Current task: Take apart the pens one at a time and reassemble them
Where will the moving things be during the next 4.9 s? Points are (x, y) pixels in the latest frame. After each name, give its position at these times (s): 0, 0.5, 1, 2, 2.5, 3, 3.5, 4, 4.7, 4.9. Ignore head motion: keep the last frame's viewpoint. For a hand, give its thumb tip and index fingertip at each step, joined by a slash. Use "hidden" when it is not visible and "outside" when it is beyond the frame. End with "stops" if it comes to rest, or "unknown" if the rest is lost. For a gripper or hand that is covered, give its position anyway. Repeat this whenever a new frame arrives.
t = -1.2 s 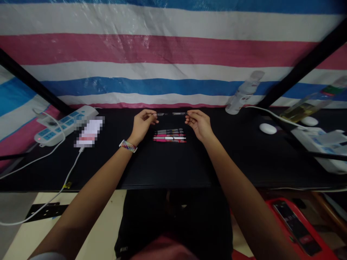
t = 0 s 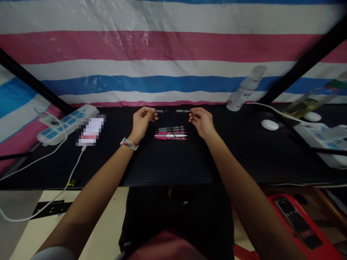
grey and black pen: (175, 110) (172, 114) (172, 115) (172, 115) (169, 114) (169, 115) (170, 115) (172, 115) (173, 114) (172, 112)
left hand: (155, 108)/(154, 112) (163, 112)/(160, 118) (163, 114)/(162, 113) (164, 116)/(164, 116) (164, 116)/(163, 114) (165, 117)/(165, 115) (167, 119)/(165, 116) (168, 119)/(167, 116) stops
right hand: (192, 112)/(192, 110) (183, 112)/(185, 112) (182, 113)/(184, 113) (182, 113)/(183, 113) (180, 112)/(178, 113) (179, 116)/(177, 113) (186, 111)/(177, 110) (188, 110)/(180, 107) (191, 107)/(182, 106) (186, 111)/(182, 104)

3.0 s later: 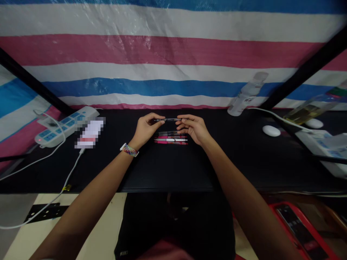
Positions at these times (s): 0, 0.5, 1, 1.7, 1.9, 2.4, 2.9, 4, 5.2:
grey and black pen: (170, 119) (170, 119) (172, 119) (174, 118) (173, 116) (173, 115) (173, 116) (173, 125) (171, 127)
left hand: (165, 121)/(165, 119) (167, 123)/(165, 120) (169, 123)/(167, 119) (169, 123)/(168, 119) (167, 121)/(167, 117) (168, 120)/(167, 117) (167, 121)/(167, 118) (166, 125)/(167, 125) (168, 123)/(170, 127)
right hand: (180, 120)/(178, 117) (187, 115)/(177, 115) (189, 114)/(181, 111) (192, 111)/(183, 111) (187, 116)/(183, 108) (188, 114)/(183, 108) (185, 114)/(183, 109) (181, 122)/(180, 122) (176, 125)/(172, 126)

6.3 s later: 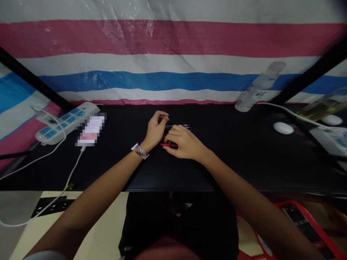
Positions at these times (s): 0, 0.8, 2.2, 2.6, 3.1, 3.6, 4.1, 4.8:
pink and red pen: (172, 145) (177, 119) (177, 114) (178, 113) (178, 112) (178, 112) (178, 114) (180, 111)
left hand: (166, 118)/(168, 116) (170, 115)/(170, 120) (166, 109)/(166, 114) (167, 112)/(164, 114) (163, 113)/(162, 111) (161, 114)/(160, 109) (164, 115)/(163, 111) (163, 112)/(162, 110)
right hand: (164, 146)/(166, 146) (184, 117)/(184, 122) (189, 113)/(189, 111) (189, 113)/(190, 111) (196, 113)/(196, 110) (198, 113)/(197, 109) (196, 116)/(195, 112) (199, 111)/(198, 108)

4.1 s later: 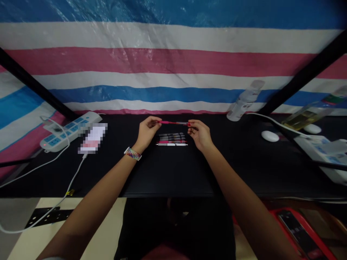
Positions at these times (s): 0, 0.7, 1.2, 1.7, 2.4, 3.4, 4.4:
right hand: (191, 125)/(190, 121) (193, 121)/(192, 118) (190, 122)/(189, 120) (185, 122)/(185, 121) (184, 121)/(183, 120) (189, 117)/(176, 117) (189, 119)/(181, 116)

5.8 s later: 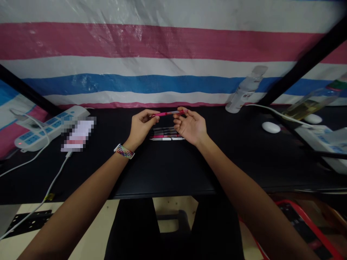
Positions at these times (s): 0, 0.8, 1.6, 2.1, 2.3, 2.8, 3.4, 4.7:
pink and red pen: (168, 113) (168, 125) stops
white pen: (168, 139) (168, 139) (168, 139) (168, 139) (168, 139) (166, 143) (169, 125) (167, 110)
left hand: (160, 117)/(160, 113) (159, 125)/(162, 124) (161, 119)/(165, 119) (160, 121)/(164, 123) (158, 120)/(163, 121) (154, 117)/(161, 118) (167, 121)/(169, 125) (156, 105)/(154, 113)
right hand: (186, 108)/(179, 109) (178, 124)/(173, 125) (175, 123)/(169, 121) (172, 126)/(167, 126) (167, 131)/(165, 136) (161, 145)/(161, 145) (169, 126)/(166, 128) (175, 111)/(177, 109)

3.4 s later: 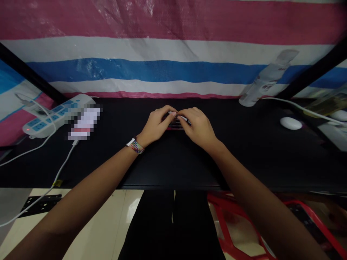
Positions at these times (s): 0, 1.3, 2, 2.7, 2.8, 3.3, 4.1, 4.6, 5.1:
white pen: (178, 116) (175, 100) (175, 102) (176, 103) (176, 102) (179, 102) (184, 101) (184, 100) (178, 103)
left hand: (177, 111)/(178, 115) (164, 93)/(162, 102) (168, 103)/(163, 102) (167, 104)/(165, 103) (164, 101)/(163, 108) (160, 103)/(161, 100) (159, 97)/(159, 106) (159, 99)/(160, 102) (167, 102)/(165, 109)
right hand: (179, 117)/(174, 119) (184, 101)/(187, 99) (184, 100)/(188, 100) (188, 101)/(188, 99) (189, 101)/(189, 99) (194, 101)/(192, 98) (200, 100)/(198, 96) (201, 98)/(199, 97) (191, 101)/(187, 99)

